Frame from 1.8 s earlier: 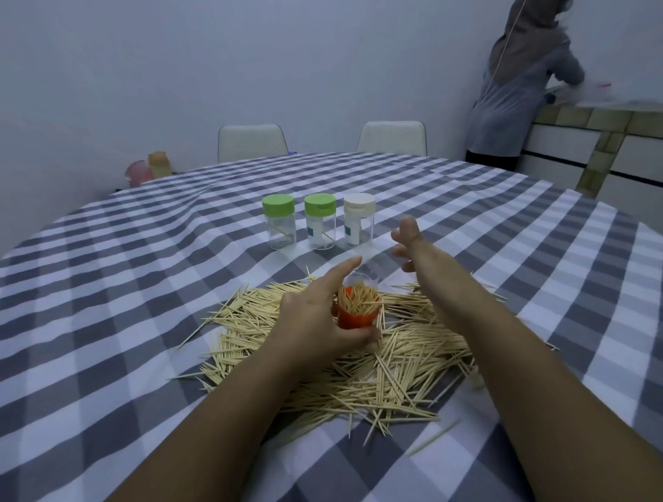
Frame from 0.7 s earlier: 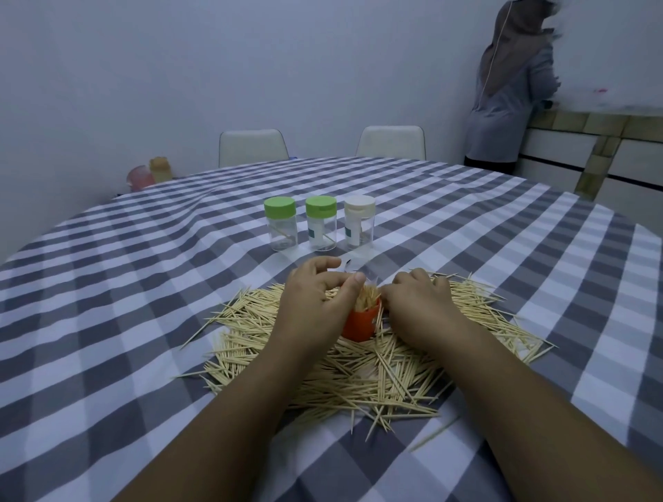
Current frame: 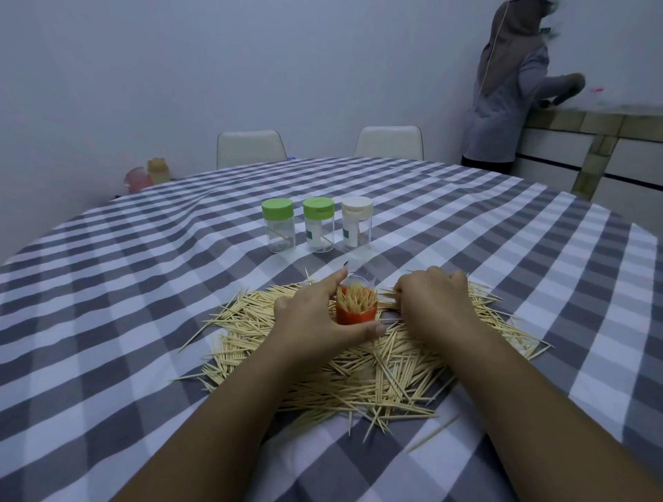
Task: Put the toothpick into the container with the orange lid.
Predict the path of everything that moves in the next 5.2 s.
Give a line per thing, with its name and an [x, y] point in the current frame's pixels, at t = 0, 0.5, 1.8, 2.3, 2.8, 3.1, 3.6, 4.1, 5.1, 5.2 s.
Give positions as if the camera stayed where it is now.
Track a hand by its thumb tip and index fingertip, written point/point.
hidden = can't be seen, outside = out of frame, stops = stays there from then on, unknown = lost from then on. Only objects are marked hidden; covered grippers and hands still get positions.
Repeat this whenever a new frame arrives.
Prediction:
orange toothpick container: [356, 312] [354, 309] [345, 301] [347, 304] [347, 308] [341, 307] [333, 299] [342, 303] [348, 302] [348, 302]
small bunch of toothpicks: [392, 298] [384, 260] [363, 262] [351, 278] [341, 293] [336, 297] [333, 299] hidden hidden hidden
left hand: [386, 320]/[347, 259] [376, 311]/[347, 263] [367, 297]/[339, 259] [364, 300]/[342, 257] [365, 295]/[355, 271] [359, 299]/[352, 283] [344, 303]/[352, 288] [364, 298]/[360, 272] [368, 302]/[339, 257] [369, 301]/[339, 257]
right hand: [403, 291]/[396, 288] [380, 252]/[369, 251] [365, 252]/[356, 253] [356, 260]/[344, 248] [358, 288]/[324, 259] [349, 290]/[323, 264] [332, 302]/[322, 290] [347, 269]/[339, 250] [424, 311]/[402, 285] [413, 313]/[405, 292]

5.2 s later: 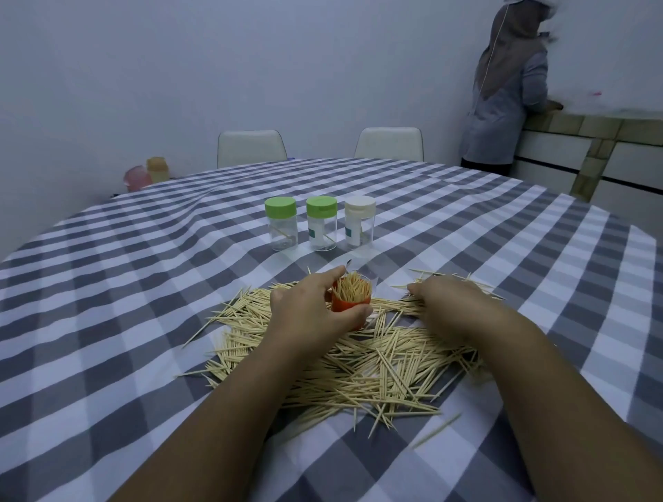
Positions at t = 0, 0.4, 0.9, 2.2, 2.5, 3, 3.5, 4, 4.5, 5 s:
small bunch of toothpicks: hidden [401, 291] [393, 253] [374, 258] [363, 263] [361, 266] hidden hidden hidden hidden
left hand: [372, 298]/[343, 255] [373, 299]/[342, 254] [374, 299]/[342, 252] [375, 301]/[345, 252] [369, 297]/[348, 251] [368, 298]/[353, 252] [357, 295]/[353, 271] [362, 294]/[336, 251] stops
right hand: [416, 311]/[407, 291] [419, 291]/[408, 290] [389, 255]/[379, 264] [370, 248]/[359, 251] [359, 254]/[346, 253] [355, 262]/[341, 261] [336, 274]/[327, 251] [400, 295]/[385, 273] [399, 304]/[374, 279] [377, 301]/[373, 291]

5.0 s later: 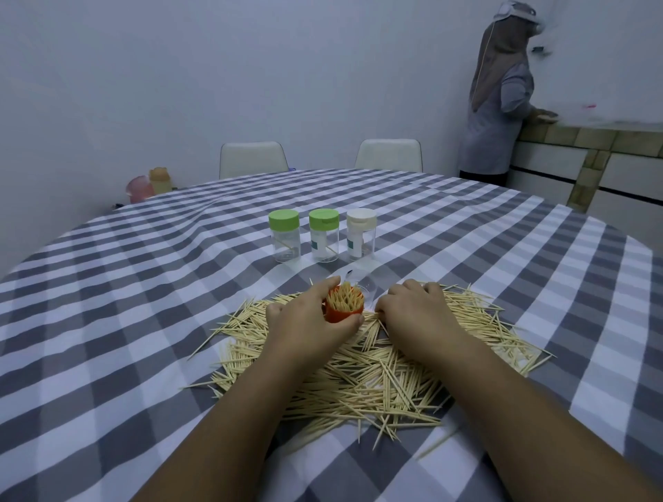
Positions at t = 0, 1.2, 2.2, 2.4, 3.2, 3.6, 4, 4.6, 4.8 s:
orange toothpick container: [344, 311] [358, 316] [350, 314] [351, 315] [348, 315] [355, 315] stops
small bunch of toothpicks: hidden [383, 262] [353, 289] [352, 292] hidden hidden hidden hidden hidden
small bunch of toothpicks: hidden hidden hidden hidden hidden hidden hidden [380, 291] [393, 271]
left hand: [362, 305]/[338, 263] [380, 314]/[347, 266] [370, 315]/[345, 262] [374, 318]/[348, 244] [369, 315]/[330, 251] [374, 319]/[354, 256] [372, 318]/[364, 267] [374, 319]/[346, 253] [375, 319]/[347, 253]
right hand: [379, 313]/[375, 302] [384, 253]/[368, 256] [356, 278]/[344, 277] [360, 269]/[351, 250] [350, 284]/[335, 277] [407, 283]/[383, 269] [408, 318]/[400, 293] [397, 301]/[390, 302] [399, 275]/[390, 280]

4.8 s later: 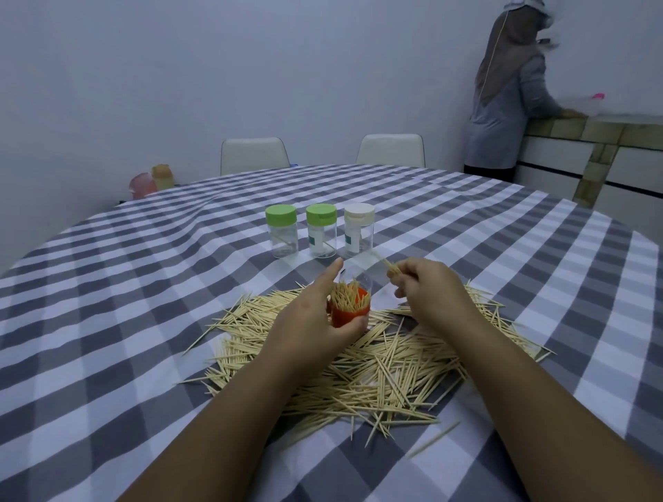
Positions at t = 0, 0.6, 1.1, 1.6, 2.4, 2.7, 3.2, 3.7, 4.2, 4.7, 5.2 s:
small bunch of toothpicks: [390, 266] [390, 253] [404, 242] [367, 268] [343, 293] hidden hidden hidden hidden hidden hidden
small bunch of toothpicks: hidden hidden hidden hidden hidden hidden hidden hidden [391, 269] [372, 268] [357, 288]
left hand: [370, 315]/[342, 248] [374, 317]/[343, 249] [381, 321]/[347, 248] [369, 309]/[333, 240] [371, 313]/[333, 243] [362, 312]/[331, 244] [370, 315]/[337, 249] [370, 315]/[337, 249] [371, 316]/[340, 253] [373, 315]/[350, 257] [373, 316]/[353, 257]
right hand: [396, 271]/[387, 276] [387, 244]/[382, 237] [405, 233]/[401, 224] [359, 263]/[355, 262] [345, 274]/[335, 249] [338, 285]/[325, 266] [421, 317]/[393, 286] [403, 311]/[398, 302] [389, 262]/[377, 265] [367, 262]/[361, 260] [364, 266]/[351, 256]

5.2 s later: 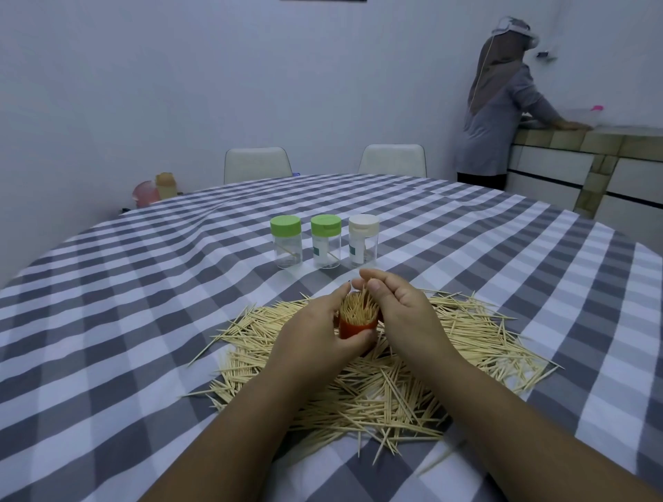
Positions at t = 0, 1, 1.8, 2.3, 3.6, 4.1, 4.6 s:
orange toothpick container: [357, 324] [356, 323] [356, 324] [357, 324] [359, 323] [358, 324] [343, 328]
small bunch of toothpicks: hidden hidden hidden hidden [379, 273] [363, 302] hidden
left hand: [379, 329]/[358, 269] [378, 329]/[345, 265] [376, 327]/[341, 262] [377, 327]/[338, 261] [380, 325]/[352, 255] [381, 326]/[334, 249] [360, 330]/[326, 249]
right hand: [370, 278]/[356, 268] [423, 304]/[397, 276] [421, 320]/[408, 307] [426, 321]/[401, 298] [371, 274]/[371, 260] [370, 277]/[368, 257] [339, 307]/[328, 290]

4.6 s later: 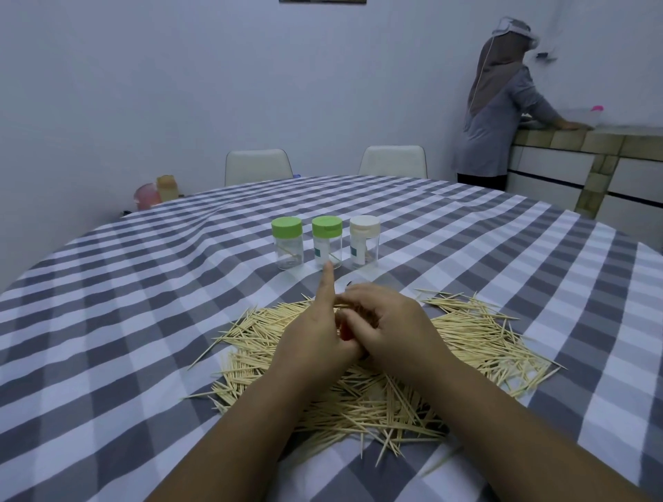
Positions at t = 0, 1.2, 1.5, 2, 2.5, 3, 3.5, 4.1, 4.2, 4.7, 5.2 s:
orange toothpick container: [345, 329] [351, 323] [354, 330] [351, 321] [344, 319] stops
clear plastic cap: [363, 291] [363, 291] [364, 293] [380, 296] [390, 306] [387, 306] [380, 302] [371, 298] [374, 300] [374, 304] [368, 301]
left hand: [362, 331]/[327, 251] [370, 326]/[345, 264] [372, 292]/[344, 273] [389, 322]/[347, 273] [369, 331]/[343, 286] [374, 330]/[352, 274] [367, 324]/[342, 280] [367, 321]/[355, 278] [369, 324]/[358, 279] [371, 326]/[348, 285] [365, 322]/[343, 281]
right hand: [341, 308]/[329, 291] [389, 284]/[373, 264] [366, 307]/[360, 292] [372, 305]/[383, 307] [371, 326]/[383, 280] [363, 332]/[367, 266] [357, 330]/[363, 280] [349, 311]/[354, 272] [352, 311]/[355, 280] [362, 295]/[357, 273] [364, 296]/[357, 268]

